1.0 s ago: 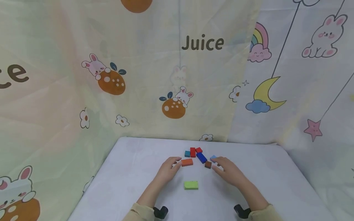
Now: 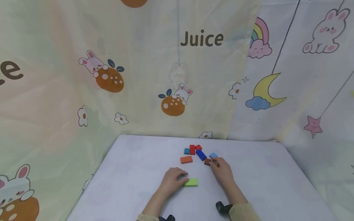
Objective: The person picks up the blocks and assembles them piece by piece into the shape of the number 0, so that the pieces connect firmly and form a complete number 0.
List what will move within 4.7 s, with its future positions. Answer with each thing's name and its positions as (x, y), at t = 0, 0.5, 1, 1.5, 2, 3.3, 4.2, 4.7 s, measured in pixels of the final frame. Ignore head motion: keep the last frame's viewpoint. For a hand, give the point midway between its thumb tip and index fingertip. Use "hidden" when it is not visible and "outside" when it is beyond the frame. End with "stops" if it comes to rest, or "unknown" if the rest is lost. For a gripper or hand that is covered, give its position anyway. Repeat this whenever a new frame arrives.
small brown square block: (207, 162) (207, 163) (206, 167) (205, 171) (203, 173) (201, 176) stops
right hand: (212, 161) (210, 163) (209, 167) (208, 171) (205, 173) (202, 176) stops

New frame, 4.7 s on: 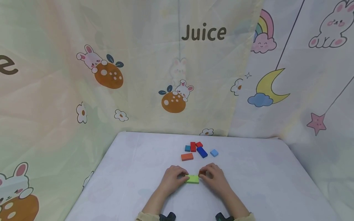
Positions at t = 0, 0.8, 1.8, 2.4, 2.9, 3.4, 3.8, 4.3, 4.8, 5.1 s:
small teal square block: (188, 148) (188, 148) (188, 148) (188, 148) (188, 148) (184, 149) (180, 151) (180, 160) (180, 168) (181, 169)
left hand: (190, 177) (190, 177) (190, 175) (181, 152) (187, 148) unknown

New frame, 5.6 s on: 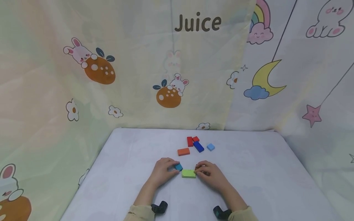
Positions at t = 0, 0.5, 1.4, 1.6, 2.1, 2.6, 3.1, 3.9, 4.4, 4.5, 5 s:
left hand: (181, 168) (180, 168) (183, 172) (184, 173) (185, 174) (184, 174) (181, 159) (186, 148) (186, 150) (185, 150) (183, 151)

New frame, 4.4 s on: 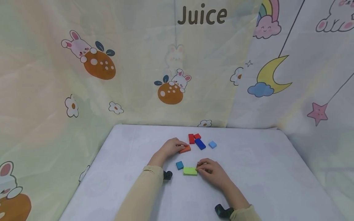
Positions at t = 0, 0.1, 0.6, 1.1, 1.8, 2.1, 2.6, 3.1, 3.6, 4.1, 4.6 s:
orange rectangular block: (185, 149) (185, 149) (183, 151) (181, 154) stops
left hand: (187, 147) (187, 147) (185, 149) (182, 153) (181, 153) (181, 153) (182, 157) unknown

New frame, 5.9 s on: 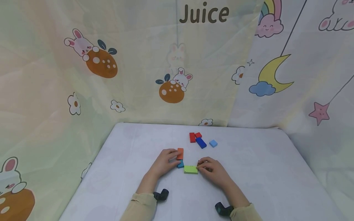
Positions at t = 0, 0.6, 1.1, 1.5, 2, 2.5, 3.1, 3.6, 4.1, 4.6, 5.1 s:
dark blue rectangular block: (201, 142) (201, 142) (201, 142) (201, 142) (201, 142) (200, 143) (200, 145) (201, 149) (200, 152) stops
right hand: (199, 169) (199, 169) (199, 169) (202, 162) (205, 142) (202, 141) (203, 145) (202, 150) (201, 152) stops

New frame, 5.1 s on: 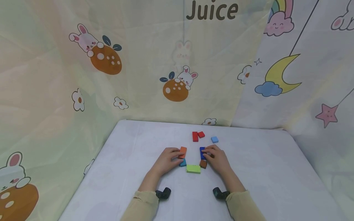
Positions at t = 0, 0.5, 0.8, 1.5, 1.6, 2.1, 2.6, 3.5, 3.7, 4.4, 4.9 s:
right hand: (204, 154) (204, 154) (204, 154) (212, 147) (213, 146) (213, 146) (213, 145) (206, 151) (205, 153) (204, 157) (204, 156)

